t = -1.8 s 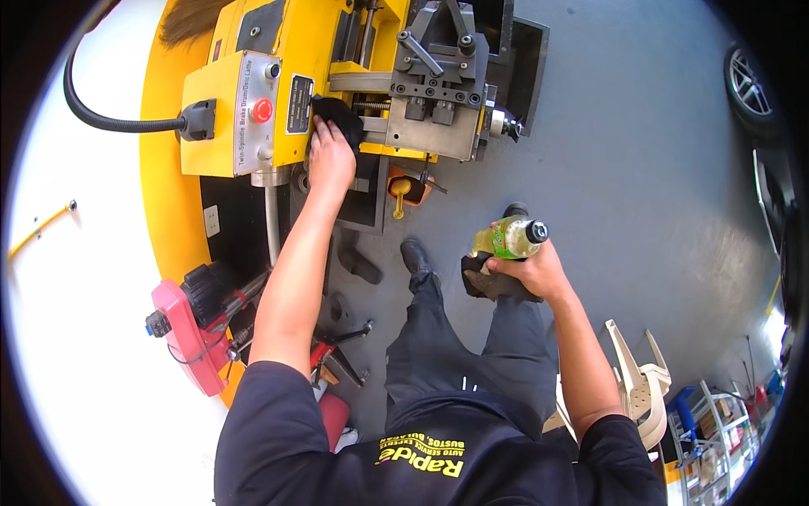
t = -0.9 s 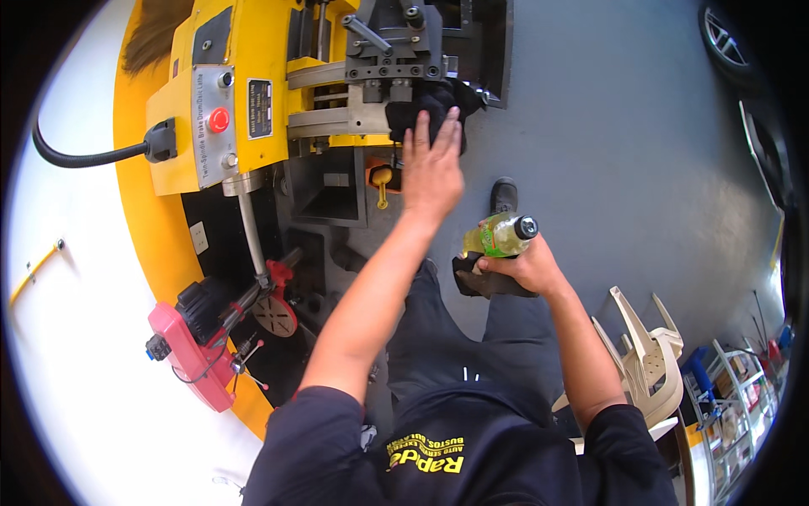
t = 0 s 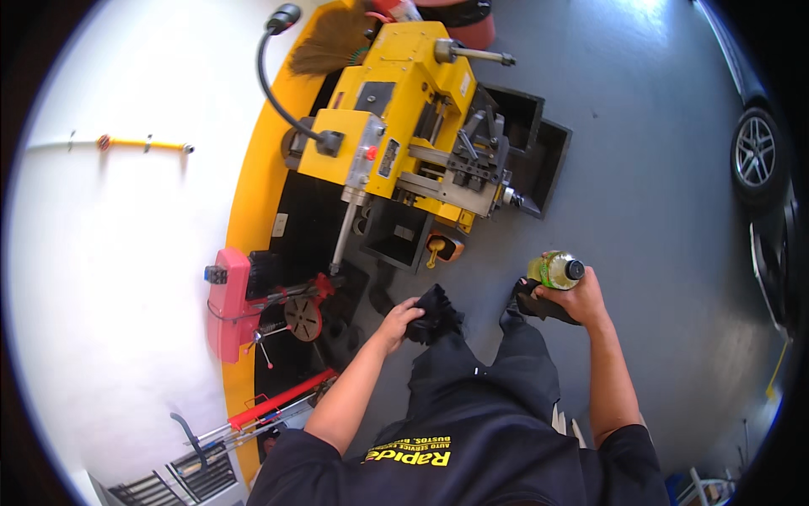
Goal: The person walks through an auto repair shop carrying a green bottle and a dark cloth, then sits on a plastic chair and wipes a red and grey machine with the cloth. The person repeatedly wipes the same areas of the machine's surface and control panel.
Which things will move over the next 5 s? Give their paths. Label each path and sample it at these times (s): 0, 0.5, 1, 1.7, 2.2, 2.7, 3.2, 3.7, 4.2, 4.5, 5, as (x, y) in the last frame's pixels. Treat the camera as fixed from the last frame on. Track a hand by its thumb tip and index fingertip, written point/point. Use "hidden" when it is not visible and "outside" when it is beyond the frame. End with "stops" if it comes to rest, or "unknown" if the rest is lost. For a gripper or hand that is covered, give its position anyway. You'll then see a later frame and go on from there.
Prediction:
green plastic bottle: (554, 269) (492, 306) (428, 366) (446, 433) (577, 467) (627, 453) (677, 403) (713, 413) (739, 435) (747, 433) hidden
black cloth: (432, 315) (395, 337) (362, 367) (426, 402) (514, 407) (576, 414) (640, 368) (700, 380) (745, 439) hidden hidden
grey-brown rag: (541, 304) (485, 347) (420, 401) (444, 465) (552, 487) (596, 477) (650, 427) (692, 430) (716, 449) (729, 445) hidden
left hand: (421, 309)/(428, 302) (369, 319)/(388, 321) (332, 353)/(340, 333) (424, 386)/(442, 362) (491, 392)/(513, 384) (575, 393)/(585, 392) (659, 355)/(662, 335) (713, 377)/(709, 376) (742, 443)/(748, 427) unknown
right hand: (536, 291)/(545, 261) (473, 336)/(487, 297) (407, 389)/(420, 350) (426, 456)/(440, 420) (551, 483)/(572, 459) (600, 467)/(617, 446) (654, 416)/(675, 387) (706, 421)/(715, 402) (729, 440)/(732, 429) (741, 436)/(742, 429) unknown

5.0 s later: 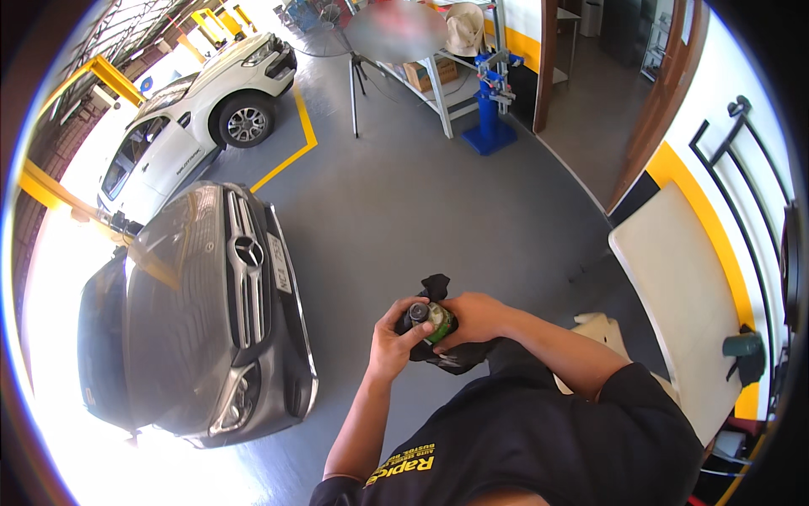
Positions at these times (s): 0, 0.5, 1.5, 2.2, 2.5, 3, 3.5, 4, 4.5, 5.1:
green plastic bottle: (431, 321) (350, 186) (291, 99) (264, 91) (262, 85) (258, 79) (265, 62) (283, 48) (306, 35) (319, 28)
black cloth: (430, 299) (339, 175) (283, 101) (260, 96) (259, 88) (253, 82) (261, 62) (279, 47) (303, 34) (318, 27)
grey-brown rag: (463, 354) (407, 181) (296, 87) (260, 90) (259, 82) (258, 74) (270, 54) (289, 41) (315, 28) (329, 22)
left hand: (431, 324)/(424, 303) (345, 186)/(337, 182) (286, 94)/(291, 98) (258, 84)/(263, 87) (258, 78)/(263, 81) (254, 78)/(256, 79) (264, 59)/(266, 59) (281, 46)/(285, 45) (305, 33)/(309, 33) (319, 27)/(324, 26)
right hand: (436, 353)/(438, 323) (385, 169)/(384, 164) (279, 83)/(289, 93) (258, 87)/(265, 87) (258, 77)/(261, 80) (257, 61)/(259, 63) (287, 7)/(292, 6) outside (361, 9)/(362, 10) (365, 12)/(365, 13)

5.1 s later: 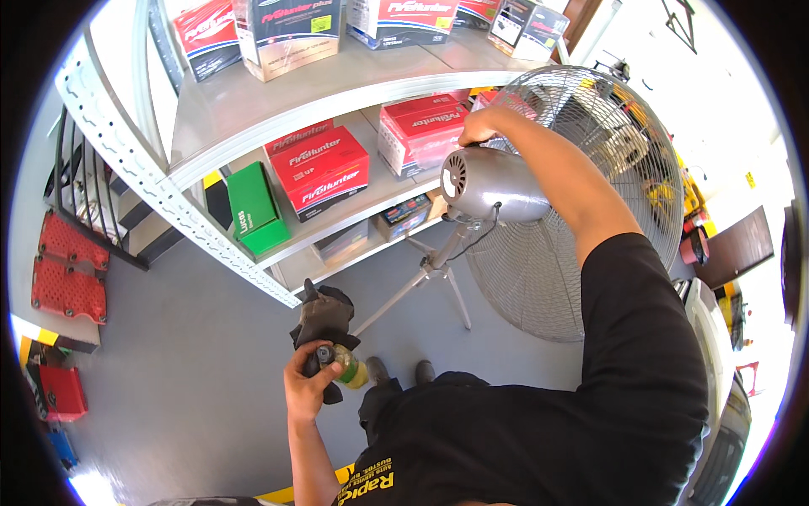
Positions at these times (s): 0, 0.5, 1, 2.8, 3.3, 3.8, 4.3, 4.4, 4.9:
green plastic bottle: (344, 364) (343, 363) (344, 371) (600, 346) (626, 243) (629, 219) (631, 181) (633, 177) (643, 162)
black cloth: (322, 373) (319, 369) (322, 378) (598, 335) (621, 239) (626, 214) (628, 172) (631, 170) (642, 157)
grey-brown rag: (324, 315) (328, 312) (330, 324) (607, 316) (628, 216) (627, 198) (631, 166) (634, 164) (644, 152)
left hand: (339, 363)/(326, 345) (339, 359)/(330, 342) (342, 370)/(333, 352) (607, 359)/(603, 346) (629, 245)/(624, 234) (631, 214)/(623, 207) (633, 178)/(627, 172) (634, 174)/(629, 169) (644, 158)/(640, 154)
right hand: (461, 143)/(478, 145) (460, 145)/(481, 146) (461, 139)/(473, 142) (647, 350)/(647, 347) (624, 362)/(621, 365) (649, 260)/(645, 262) (631, 307)/(627, 312) (629, 306)/(625, 311) (646, 259)/(643, 263)

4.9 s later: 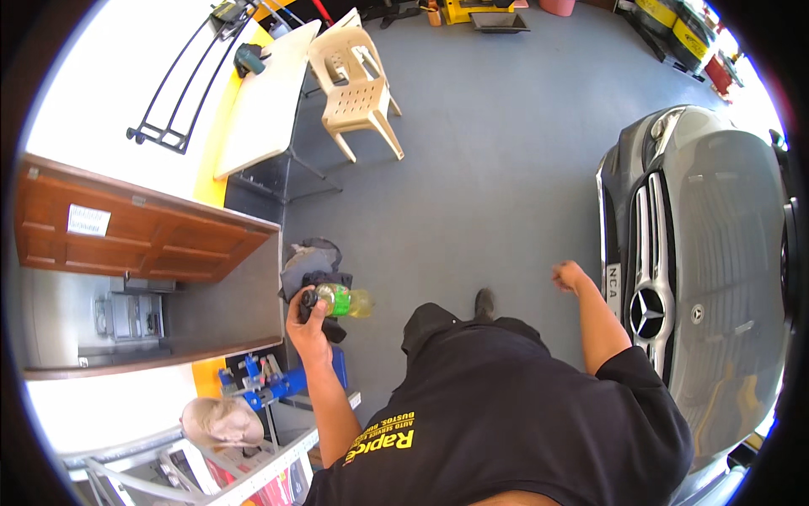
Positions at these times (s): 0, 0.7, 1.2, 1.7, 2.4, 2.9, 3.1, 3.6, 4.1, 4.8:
green plastic bottle: (336, 301) (311, 116) (325, 81) (312, 67) (320, 66) (363, 43) (380, 43) (472, 25) outside outside
black cloth: (322, 304) (300, 119) (304, 79) (302, 70) (320, 70) (369, 45) (389, 45) (484, 24) outside outside
grey-brown rag: (311, 266) (295, 95) (308, 63) (289, 62) (293, 79) (340, 54) (358, 54) (480, 31) outside outside
beige plastic chair: (355, 94) (355, 94) (355, 94) (355, 94) (350, 96) (334, 90) (326, 82) (325, 68) (338, 95) (355, 89)
left hand: (325, 300)/(312, 289) (305, 114)/(297, 113) (304, 73)/(299, 79) (306, 65)/(295, 72) (321, 62)/(312, 75) (357, 41)/(353, 54) (376, 39)/(373, 53) (466, 21)/(475, 29) outside outside
right hand: (552, 268)/(553, 273) (537, 188)/(539, 195) (470, 70)/(474, 75) (394, 43)/(397, 45) (351, 45)/(352, 45) (316, 47)/(315, 50) (307, 37)/(306, 40) (303, 7)/(297, 14) (300, 16)/(301, 24) (289, 28)/(299, 29)

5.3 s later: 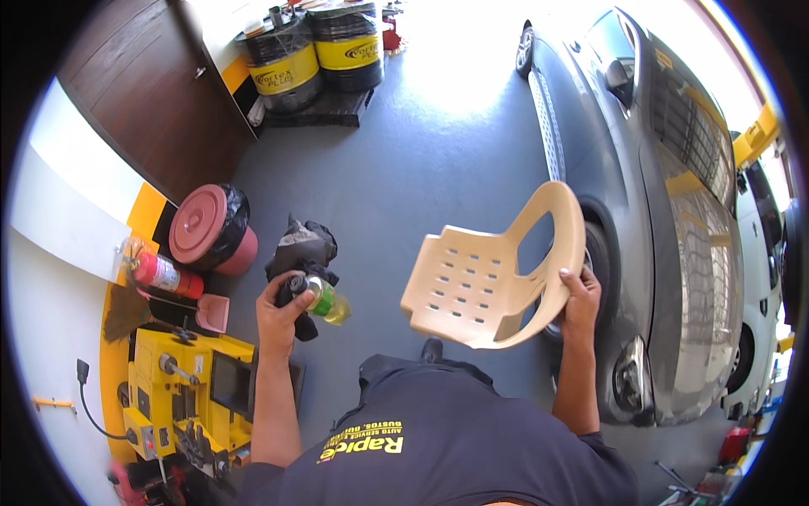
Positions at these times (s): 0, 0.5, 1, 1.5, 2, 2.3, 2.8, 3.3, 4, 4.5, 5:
green plastic bottle: (321, 299) (278, 194) (337, 80) (366, 45) (407, 10) (421, 2) outside outside outside outside outside
black cloth: (297, 301) (263, 192) (327, 80) (357, 44) (401, 9) (414, 1) outside outside outside outside outside
grey-brown rag: (303, 247) (270, 161) (336, 61) (365, 33) (410, 2) outside outside outside outside outside outside
beige plastic chair: (497, 278) (449, 228) (459, 139) (456, 80) (474, 42) (484, 29) (480, 20) outside (460, 12) outside outside
yellowish coiled air hose: hidden hidden (415, 46) (415, 46) (415, 46) (415, 46) (415, 46) (415, 46) (415, 46) (414, 38) (404, 31)
left hand: (311, 294)/(301, 276) (275, 185)/(271, 178) (338, 73)/(336, 71) (368, 42)/(365, 42) (409, 8)/(408, 9) (423, 1)/(420, 1) outside outside outside outside outside
right hand: (564, 273)/(561, 265) (519, 223)/(520, 220) (527, 155)/(529, 155) (513, 92)/(514, 93) (519, 55)/(521, 56) (527, 38)/(527, 39) (511, 31)/(512, 32) (493, 15)/(494, 15) (487, 26)/(491, 29) (424, 18)/(427, 19) (398, 21)/(400, 24)

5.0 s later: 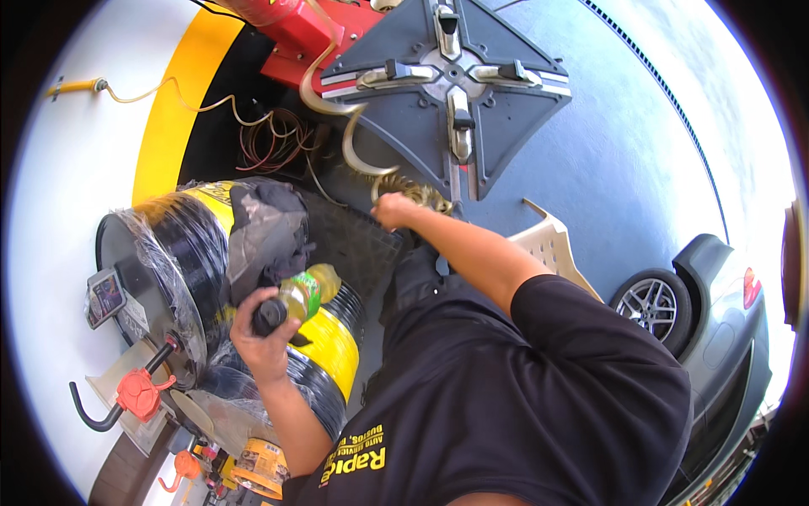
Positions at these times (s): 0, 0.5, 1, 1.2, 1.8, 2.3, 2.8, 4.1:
green plastic bottle: (300, 296) (314, 302) (421, 199) (473, 153) (502, 126) (519, 104) stops
black cloth: (278, 281) (291, 279) (384, 200) (438, 160) (449, 150) (429, 157) (403, 142) (470, 197)
grey-brown rag: (267, 228) (283, 227) (391, 138) (442, 99) (444, 100) (429, 118) (406, 108) (457, 153)
yellowish coiled air hose: (404, 192) (325, 162) (295, 60) stops
left hand: (301, 317)/(269, 286) (312, 326)/(280, 293) (421, 216)/(400, 191) (474, 168)/(450, 150) (471, 157)/(453, 136) (414, 150)/(410, 139) (394, 135)/(385, 127) (458, 198)/(450, 184)
right hand: (376, 217)/(384, 218) (332, 192)/(319, 182) (467, 205)/(449, 177) (475, 187)/(458, 147) (505, 156)/(492, 118) (518, 127)/(514, 97) (527, 128)/(516, 97) (529, 160)/(523, 130)

